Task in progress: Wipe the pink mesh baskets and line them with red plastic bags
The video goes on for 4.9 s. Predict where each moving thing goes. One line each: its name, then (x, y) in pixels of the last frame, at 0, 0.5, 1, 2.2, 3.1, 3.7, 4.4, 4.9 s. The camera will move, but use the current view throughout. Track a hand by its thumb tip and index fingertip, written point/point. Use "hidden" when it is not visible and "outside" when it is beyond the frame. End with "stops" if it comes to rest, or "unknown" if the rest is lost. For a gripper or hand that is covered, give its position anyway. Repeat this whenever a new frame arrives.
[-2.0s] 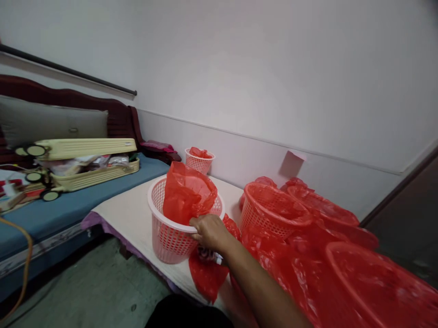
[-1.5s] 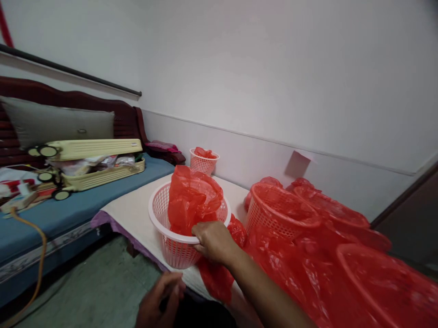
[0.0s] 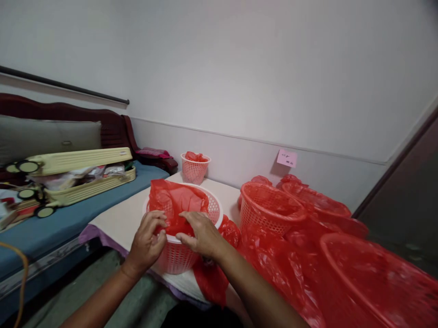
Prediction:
pink mesh basket: (181, 232) (179, 234) (179, 234) (179, 234) (179, 234) (175, 236) (176, 235) (172, 237)
red plastic bag: (177, 205) (175, 210) (176, 207) (174, 210) (174, 211) (174, 216) (175, 216) (170, 225)
left hand: (163, 229)/(167, 229) (146, 243)/(148, 245) (145, 235)/(148, 226) (168, 246)/(165, 244) (165, 242)/(166, 230) (157, 251)/(163, 255) (161, 248)/(156, 253) (159, 265)/(165, 257)
right hand: (177, 236)/(178, 216) (196, 225)/(196, 228) (212, 221)/(208, 222) (214, 218)/(209, 219) (211, 230)/(208, 231) (228, 229)/(217, 223) (225, 213)/(227, 211) (215, 214)/(217, 218)

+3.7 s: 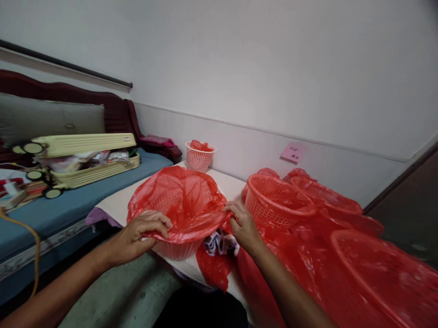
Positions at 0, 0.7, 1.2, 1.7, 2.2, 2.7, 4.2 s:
pink mesh basket: (180, 223) (181, 222) (177, 224) (181, 222) (180, 222) (181, 224) (170, 249)
red plastic bag: (178, 204) (179, 204) (174, 213) (177, 208) (176, 207) (180, 213) (173, 256)
left hand: (162, 237)/(167, 241) (165, 234)/(161, 239) (164, 251)/(169, 243) (167, 243)/(171, 242) (169, 244)/(171, 244) (175, 252)/(178, 256) (206, 197)/(209, 203)
right hand: (234, 220)/(223, 213) (232, 204)/(233, 201) (220, 203)/(222, 207) (229, 210)/(230, 215) (227, 202)/(230, 209) (234, 195)/(234, 192) (219, 210)/(217, 205)

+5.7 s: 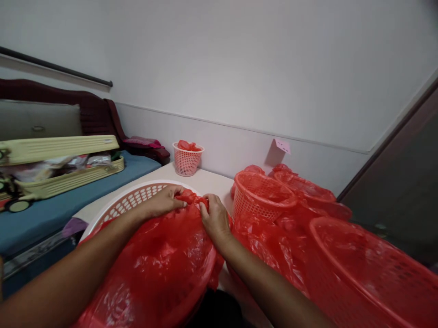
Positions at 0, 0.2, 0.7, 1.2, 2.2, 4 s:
red plastic bag: (159, 258) (160, 259) (157, 256) (160, 253) (167, 257) (152, 264)
left hand: (192, 205)/(188, 201) (191, 195)/(187, 199) (181, 185)/(179, 184) (193, 184)/(189, 182) (202, 186)/(197, 187) (186, 210)/(188, 207)
right hand: (203, 203)/(201, 200) (203, 204)/(200, 200) (201, 205)/(200, 199) (202, 192)/(202, 193) (219, 193)/(220, 196) (208, 205)/(203, 192)

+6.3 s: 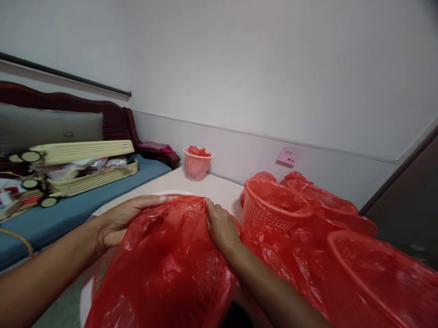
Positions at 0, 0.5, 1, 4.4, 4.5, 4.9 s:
pink mesh basket: (163, 261) (163, 260) (160, 258) (174, 251) (175, 248) (185, 234)
red plastic bag: (166, 261) (167, 260) (169, 256) (174, 251) (175, 248) (184, 234)
left hand: (172, 206)/(183, 206) (170, 208)/(167, 208) (162, 189)/(147, 197) (126, 235)/(132, 226) (126, 238)/(132, 230) (133, 246)/(138, 247)
right hand: (212, 214)/(206, 199) (211, 215)/(206, 200) (209, 215)/(203, 199) (219, 212)/(218, 207) (221, 212)/(219, 208) (224, 212)/(223, 209)

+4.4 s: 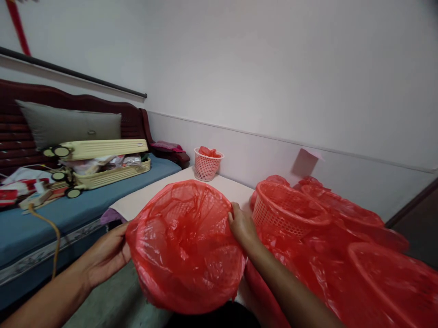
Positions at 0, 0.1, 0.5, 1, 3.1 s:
pink mesh basket: (187, 246) (188, 244) (198, 231) (199, 231) (168, 193)
red plastic bag: (187, 246) (188, 244) (197, 231) (199, 230) (167, 189)
left hand: (145, 227)/(150, 219) (145, 229)/(150, 222) (154, 237)/(157, 239) (155, 240)/(157, 243) unknown
right hand: (231, 212)/(230, 208) (233, 212)/(231, 208) (236, 213)/(235, 209) (235, 213)/(233, 209) (205, 208)/(202, 208)

